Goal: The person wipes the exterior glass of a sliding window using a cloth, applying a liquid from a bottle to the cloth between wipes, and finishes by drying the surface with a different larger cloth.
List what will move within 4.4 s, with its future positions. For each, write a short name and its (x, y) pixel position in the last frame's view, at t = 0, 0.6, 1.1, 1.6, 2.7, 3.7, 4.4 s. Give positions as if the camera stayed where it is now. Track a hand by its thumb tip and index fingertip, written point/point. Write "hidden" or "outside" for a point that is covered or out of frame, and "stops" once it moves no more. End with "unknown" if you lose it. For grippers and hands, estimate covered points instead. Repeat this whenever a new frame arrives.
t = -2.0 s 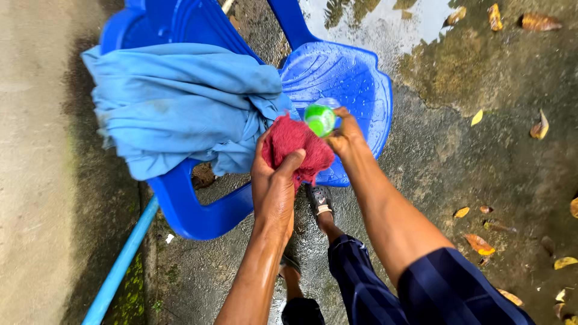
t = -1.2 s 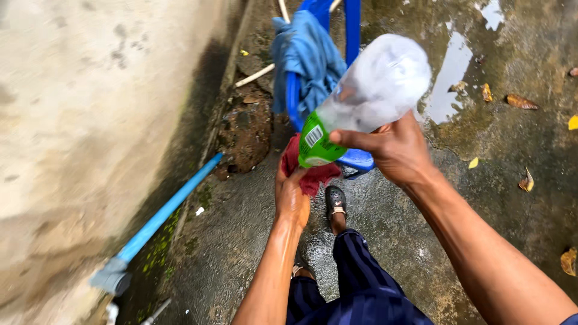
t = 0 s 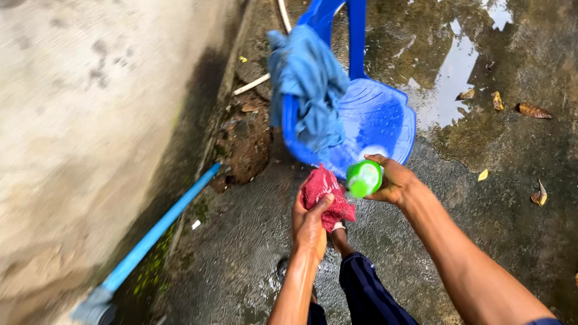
small red cloth: (327, 196) (370, 164) (371, 149) (376, 145) hidden hidden hidden
clear bottle with green label: (367, 172) (382, 118) (383, 122) (393, 107) hidden hidden hidden
left hand: (331, 195)/(317, 173) (376, 162)/(361, 148) (377, 148)/(364, 135) (384, 143)/(370, 128) unknown
right hand: (368, 157)/(360, 163) (377, 128)/(363, 132) (378, 132)/(368, 136) (401, 121)/(394, 142) unknown

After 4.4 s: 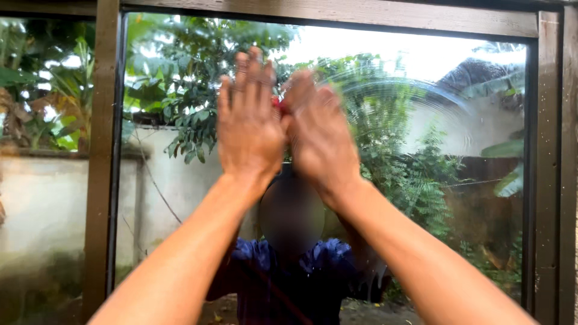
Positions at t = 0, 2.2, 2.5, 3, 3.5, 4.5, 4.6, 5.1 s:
small red cloth: (279, 106) hidden (247, 149) (261, 321) (252, 237) (234, 64) (243, 63) (241, 254)
left hand: (280, 97)/(268, 57) (201, 69)/(177, 32) (222, 69)/(207, 48) (271, 129)/(269, 76) (298, 92)/(297, 97) (282, 104)/(271, 70) (271, 116)/(254, 81) (307, 157)/(312, 129)

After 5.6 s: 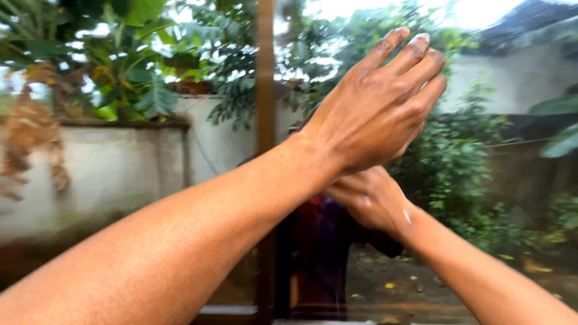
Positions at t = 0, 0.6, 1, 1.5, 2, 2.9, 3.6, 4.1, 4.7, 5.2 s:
small red cloth: (318, 199) (562, 99) outside outside outside outside (539, 206) outside hidden hidden
left hand: (419, 107)/(434, 76) (355, 39)/outside (406, 13)/outside (406, 21)/outside (409, 26)/outside outside (514, 47)/outside (296, 17)/outside (274, 33)/outside (248, 23)/outside
right hand: (339, 193)/(310, 173) (534, 131)/(550, 93) (542, 24)/outside outside outside outside (542, 220)/(530, 179) (369, 16)/outside (536, 76)/(537, 30) (352, 11)/outside

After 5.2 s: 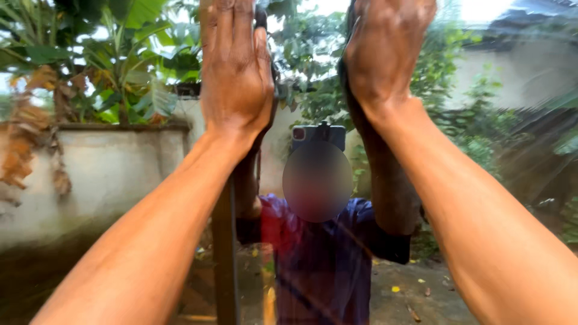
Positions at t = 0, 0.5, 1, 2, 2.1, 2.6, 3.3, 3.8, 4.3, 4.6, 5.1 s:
small red cloth: hidden (408, 243) (372, 86) (565, 303) outside outside outside outside (393, 294) (365, 270) (321, 264)
left hand: (263, 35)/outside (314, 80)/(312, 41) (341, 99)/(335, 62) (531, 279)/(540, 242) (554, 310)/(557, 274) outside outside outside/(464, 314) (406, 267)/(384, 249) (365, 249)/(343, 234) (278, 275)/(285, 271)
right hand: (375, 20)/(366, 2) (422, 280)/(401, 258) (374, 119)/(389, 93) outside outside outside outside (520, 316)/(514, 290) (438, 215)/(436, 217) (372, 232)/(376, 228) (359, 219)/(364, 213)

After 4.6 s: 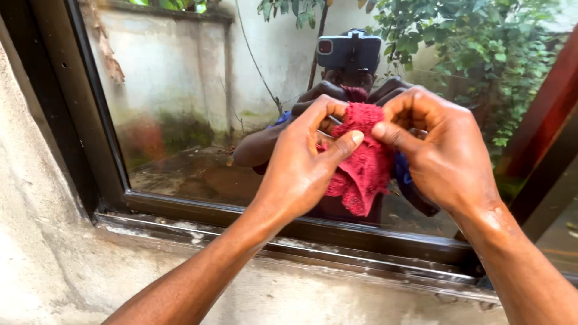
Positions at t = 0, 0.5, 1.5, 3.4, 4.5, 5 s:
small red cloth: (359, 161) (321, 154) (305, 113) outside (285, 105) (181, 75)
left hand: (362, 138)/(345, 124) (279, 159)/(287, 159) outside outside (128, 25)/outside (72, 47)/(82, 19)
right hand: (376, 126)/(382, 124) (367, 115)/(374, 110) (275, 85)/(319, 43) outside (274, 66)/(318, 48) (155, 59)/(153, 17)

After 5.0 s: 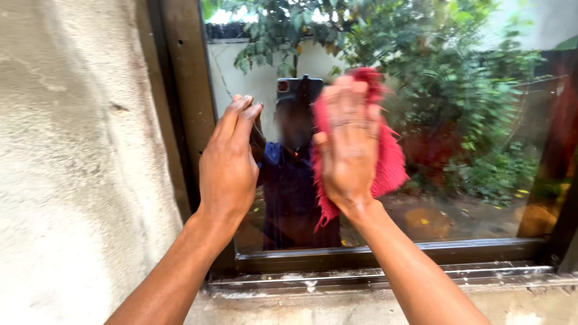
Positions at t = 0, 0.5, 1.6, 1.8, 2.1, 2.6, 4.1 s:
small red cloth: (361, 149) (507, 252) outside outside outside outside outside
left hand: (241, 137)/(255, 107) (296, 248)/(300, 241) outside outside outside outside outside
right hand: (319, 136)/(332, 95) (455, 263)/(427, 234) outside outside outside outside outside

